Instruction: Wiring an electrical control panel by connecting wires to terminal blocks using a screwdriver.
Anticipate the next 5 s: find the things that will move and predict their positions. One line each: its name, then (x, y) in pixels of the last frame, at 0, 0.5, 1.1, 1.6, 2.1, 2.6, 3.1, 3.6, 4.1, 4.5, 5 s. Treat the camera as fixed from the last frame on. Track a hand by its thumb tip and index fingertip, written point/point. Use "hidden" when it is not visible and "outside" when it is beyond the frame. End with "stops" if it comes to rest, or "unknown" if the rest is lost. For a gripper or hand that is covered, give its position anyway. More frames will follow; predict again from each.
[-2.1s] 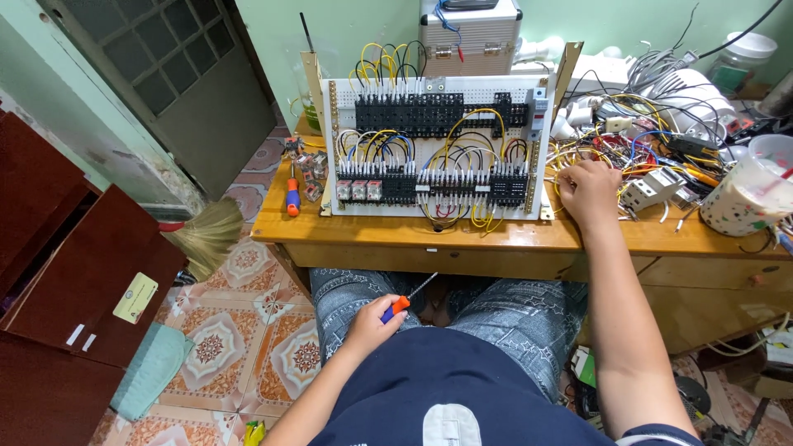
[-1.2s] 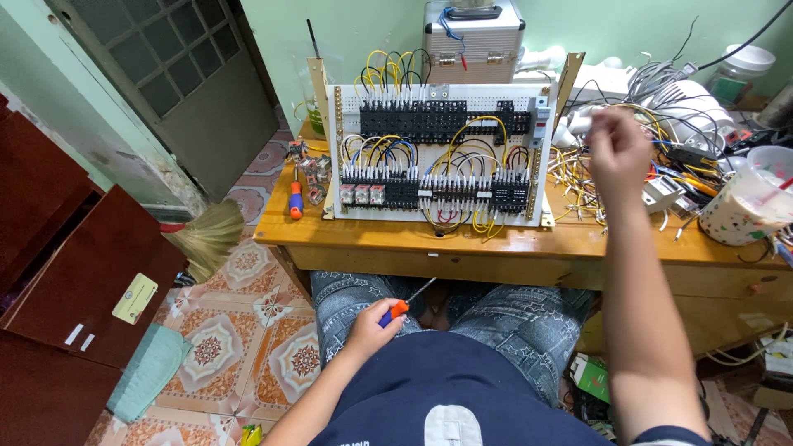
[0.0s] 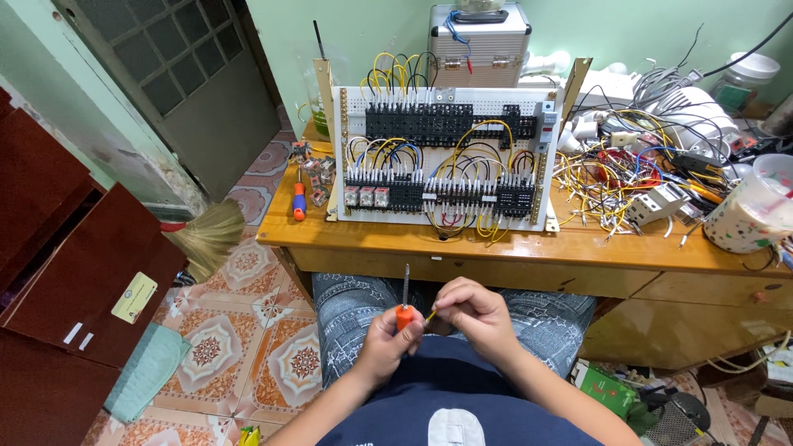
orange and blue screwdriver: (405, 311) (386, 304) (389, 302) (402, 261) (384, 113) (403, 107) hidden hidden hidden (418, 111) (399, 106)
short yellow wire with white ends: (430, 317) (420, 304) (424, 303) (458, 244) (448, 83) (441, 84) (437, 83) stops
left hand: (420, 322)/(421, 329) (405, 310)/(407, 324) (408, 309)/(409, 321) (398, 279)/(389, 262) (388, 121)/(374, 104) (410, 115)/(409, 92) (424, 113)/(428, 87) (418, 111)/(424, 62) (424, 114)/(426, 68) (429, 111)/(421, 82) (407, 103)/(394, 95)
right hand: (441, 309)/(440, 309) (434, 305)/(426, 296) (424, 317)/(420, 309) (445, 248)/(444, 257) (434, 91)/(435, 89) (429, 93)/(431, 95) (434, 86)/(428, 94) (423, 87)/(427, 93) (426, 83)/(426, 93) (430, 82)/(422, 89) (424, 89)/(426, 93)

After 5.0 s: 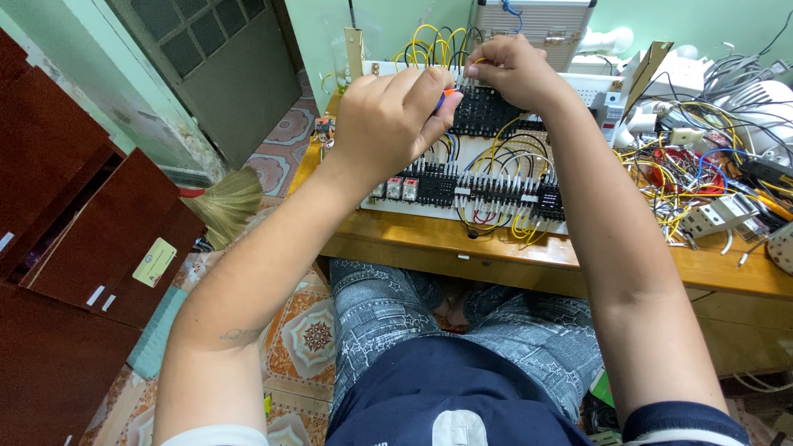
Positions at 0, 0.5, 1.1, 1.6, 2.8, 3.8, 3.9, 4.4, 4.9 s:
short yellow wire with white ends: (480, 59) (480, 61) (471, 67) (471, 65) hidden hidden hidden hidden (485, 40)
left hand: (454, 93)/(440, 83) (459, 99)/(445, 89) (467, 101)/(454, 91) (465, 94)/(451, 87) (458, 104)/(474, 67) (437, 105)/(500, 60) (443, 112)/(481, 69) (465, 105)/(478, 75) (464, 108)/(468, 85)
right hand: (467, 69)/(468, 74) (468, 72)/(471, 78) (463, 72)/(464, 82) (461, 73)/(463, 78) (466, 72)/(483, 84) (487, 61)/(479, 79) (478, 68)/(470, 79) (474, 67)/(476, 83) (504, 64)/(497, 64)

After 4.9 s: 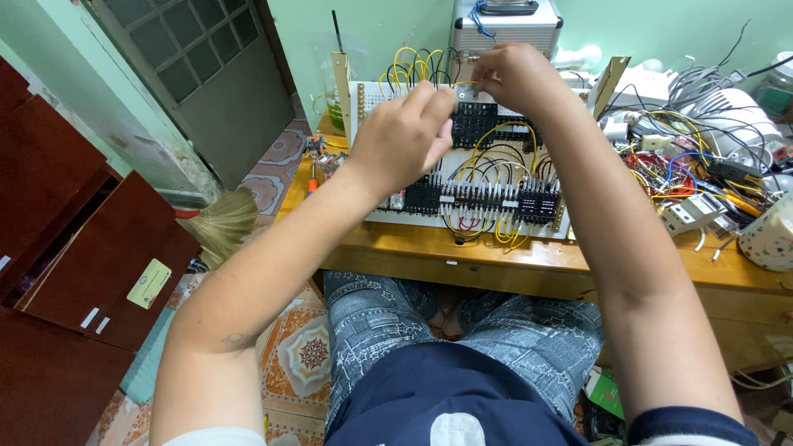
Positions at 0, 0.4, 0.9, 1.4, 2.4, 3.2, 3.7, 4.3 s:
short yellow wire with white ends: (463, 61) (453, 73) (452, 75) hidden hidden hidden hidden hidden
left hand: (444, 122)/(447, 101) (460, 115)/(457, 100) (459, 111)/(456, 94) (464, 119)/(483, 100) (488, 107)/(482, 68) (479, 107)/(474, 53) (481, 103)/(471, 45) (473, 100)/(469, 37)
right hand: (482, 82)/(476, 83) (460, 76)/(463, 75) (467, 86)/(462, 84) (469, 91)/(466, 86) (476, 83)/(477, 91) (472, 89)/(477, 91) (467, 88)/(466, 84) (463, 90)/(461, 87)

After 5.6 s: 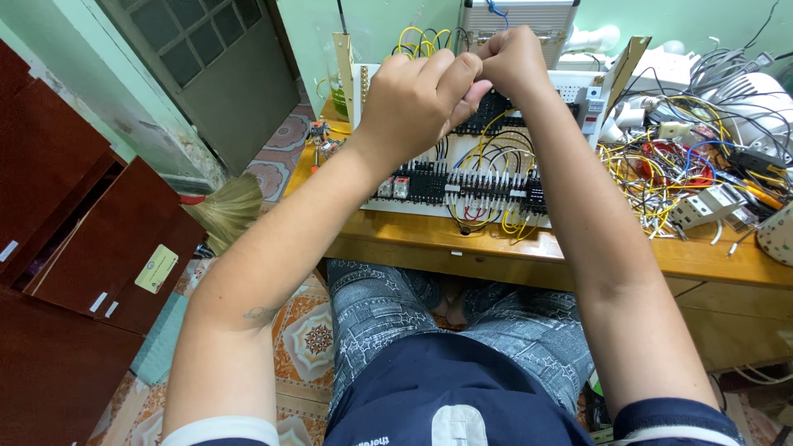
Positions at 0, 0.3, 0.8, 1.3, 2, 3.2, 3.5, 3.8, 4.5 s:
left hand: (485, 82)/(467, 67) (485, 85)/(467, 72) (478, 87)/(493, 50) (499, 77)/(487, 39) (451, 90)/(502, 53) (501, 89)/(505, 30) (467, 83)/(512, 39) (482, 78)/(495, 32) (468, 72)/(487, 38)
right hand: (477, 70)/(473, 70) (481, 76)/(471, 75) (479, 61)/(503, 63) (477, 65)/(494, 69) (484, 57)/(484, 72) (480, 59)/(494, 63) (481, 59)/(490, 64) (484, 53)/(500, 57) (475, 79)/(472, 76)

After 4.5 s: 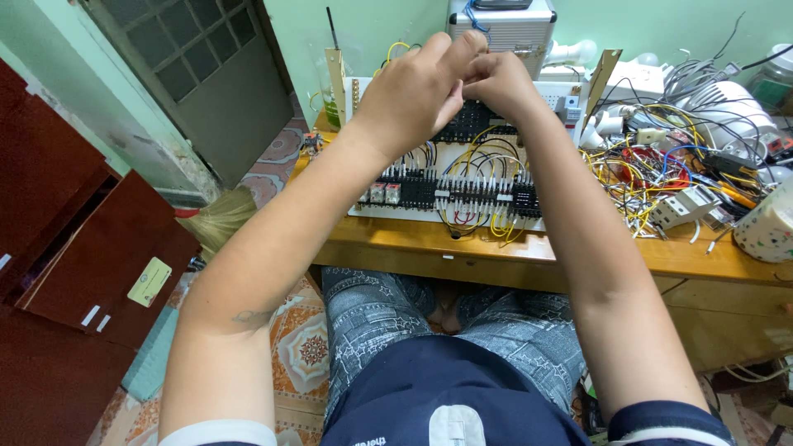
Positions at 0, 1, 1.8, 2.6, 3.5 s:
left hand: (456, 85)/(472, 53) (441, 96)/(473, 58) (449, 100)/(494, 77) (480, 98)/(478, 58) (459, 97)/(486, 43)
right hand: (464, 92)/(461, 89) (458, 107)/(452, 97) (460, 103)/(485, 97) (467, 108)/(472, 111) (490, 70)/(486, 60)

